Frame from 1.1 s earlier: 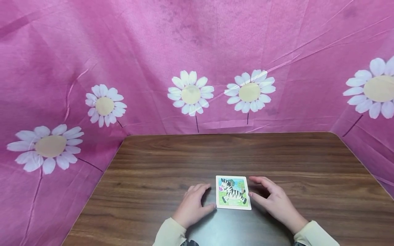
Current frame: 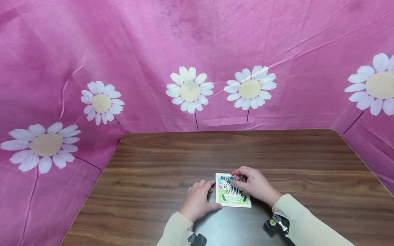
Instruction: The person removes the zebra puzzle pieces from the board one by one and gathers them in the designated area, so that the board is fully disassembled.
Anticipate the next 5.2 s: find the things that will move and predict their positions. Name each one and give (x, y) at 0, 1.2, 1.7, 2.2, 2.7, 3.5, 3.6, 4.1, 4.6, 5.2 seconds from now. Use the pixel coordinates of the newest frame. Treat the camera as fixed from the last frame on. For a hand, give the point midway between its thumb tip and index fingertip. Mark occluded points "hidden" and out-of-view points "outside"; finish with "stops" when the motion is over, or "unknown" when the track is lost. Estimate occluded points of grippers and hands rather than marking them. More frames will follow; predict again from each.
blue zebra-head puzzle piece: (223, 180) (223, 180) (223, 180) (223, 180) (223, 180) (223, 181) (223, 181) (221, 180) (227, 178) (237, 174)
right hand: (236, 182) (229, 181) (228, 180) (229, 183) (229, 182) (230, 181) (230, 182) (227, 180) (233, 176) (244, 172)

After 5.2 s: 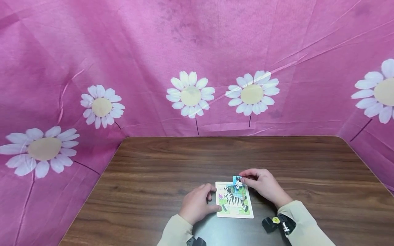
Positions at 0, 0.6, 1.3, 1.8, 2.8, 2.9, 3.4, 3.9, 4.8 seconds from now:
blue zebra-head puzzle piece: (238, 181) (242, 179) (253, 174) (260, 173) (265, 171) stops
right hand: (245, 179) (250, 177) (261, 172) (267, 170) (274, 168) (275, 168) (272, 173) (273, 171) (257, 174)

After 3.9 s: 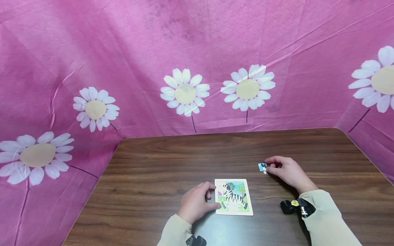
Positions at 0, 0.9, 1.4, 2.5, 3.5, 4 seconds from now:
right hand: (271, 167) (256, 170) (245, 181) (238, 189) stops

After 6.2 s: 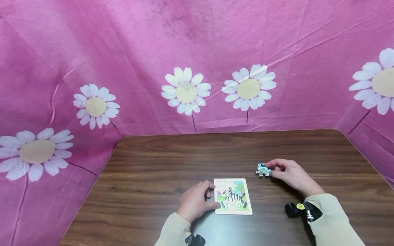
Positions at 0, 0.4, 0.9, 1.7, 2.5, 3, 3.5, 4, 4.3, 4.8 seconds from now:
blue zebra-mane puzzle piece: (264, 172) (268, 170) (274, 168) (278, 168) stops
right hand: (273, 171) (278, 170) (284, 167) (290, 166) (286, 167) (268, 171) (254, 183) (247, 188) stops

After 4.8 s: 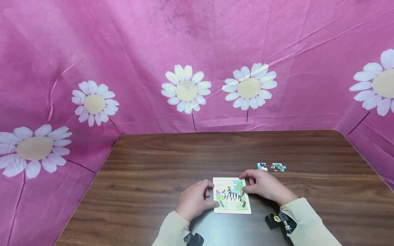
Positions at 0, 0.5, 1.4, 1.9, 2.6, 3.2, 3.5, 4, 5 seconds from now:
blue-green tree puzzle piece: (238, 185) (238, 185) (238, 185) (240, 187) (241, 185) (240, 185) (238, 185) (239, 185) (258, 175)
right hand: (245, 187) (245, 187) (242, 188) (244, 193) (242, 187) (246, 189) (246, 190) (247, 188) (266, 175)

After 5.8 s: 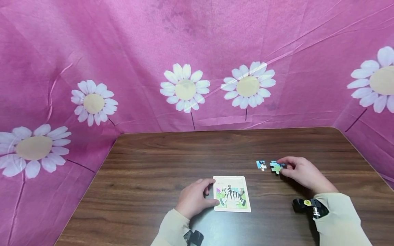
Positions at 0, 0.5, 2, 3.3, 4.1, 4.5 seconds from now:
blue-green tree puzzle piece: (276, 167) (284, 166) (292, 165) stops
right hand: (285, 169) (294, 167) (302, 166) (291, 162) (269, 167) (254, 172)

